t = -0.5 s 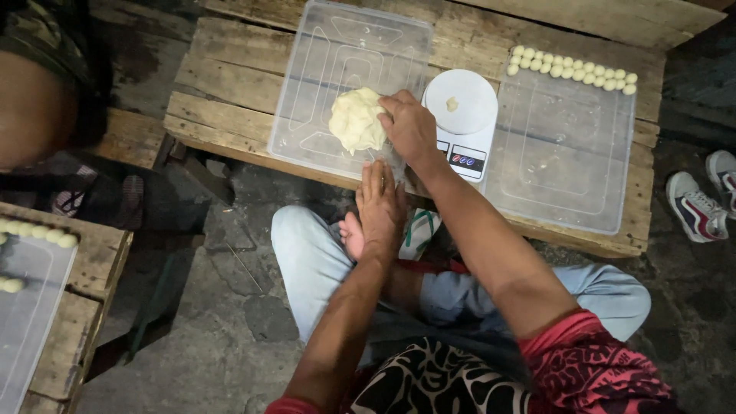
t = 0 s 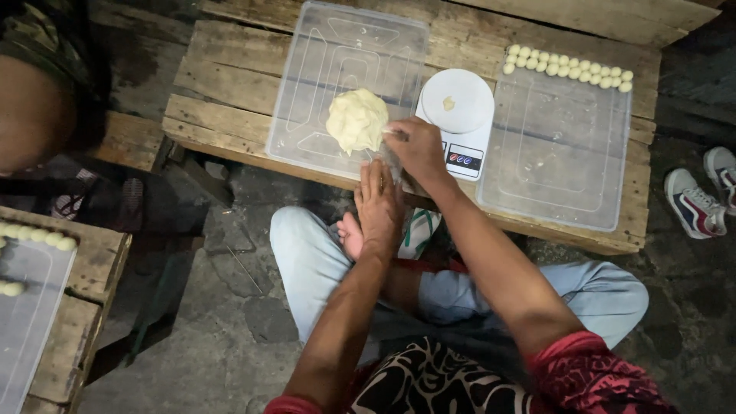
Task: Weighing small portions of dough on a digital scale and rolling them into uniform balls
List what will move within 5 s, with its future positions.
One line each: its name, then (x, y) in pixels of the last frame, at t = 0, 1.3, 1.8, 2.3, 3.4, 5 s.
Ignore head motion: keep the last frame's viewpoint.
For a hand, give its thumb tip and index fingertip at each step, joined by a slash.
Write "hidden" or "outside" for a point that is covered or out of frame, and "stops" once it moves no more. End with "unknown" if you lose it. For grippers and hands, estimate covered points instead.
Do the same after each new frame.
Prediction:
small pale yellow dough piece: (449, 103) (449, 103) (449, 103) (449, 103) (462, 228) hidden
left hand: (402, 184)/(386, 163) (403, 184)/(391, 165) (405, 182)/(399, 170) (432, 129)/(436, 119) (455, 235)/(455, 226) (410, 216)/(459, 201)
right hand: (386, 134)/(388, 125) (500, 178)/(498, 176) (438, 243)/(446, 244) (437, 242)/(435, 237) (467, 233)/(469, 226) (426, 255)/(429, 207)

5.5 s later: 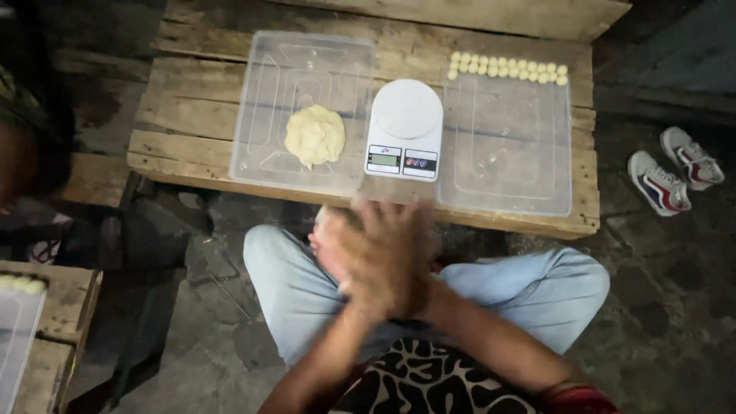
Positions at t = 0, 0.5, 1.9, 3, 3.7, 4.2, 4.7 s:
small pale yellow dough piece: hidden hidden hidden (434, 172) (455, 77) (461, 70) (461, 70)
left hand: (343, 236)/(370, 204) (321, 226)/(320, 206) (364, 236)/(409, 223) (373, 207)/(391, 208) (411, 264)/(407, 254) stops
right hand: (339, 279)/(326, 228) (352, 258)/(337, 213) (385, 287)/(378, 236) (434, 173)/(436, 162) (471, 72)/(472, 67) (469, 94)/(487, 65) (467, 93)/(485, 67)

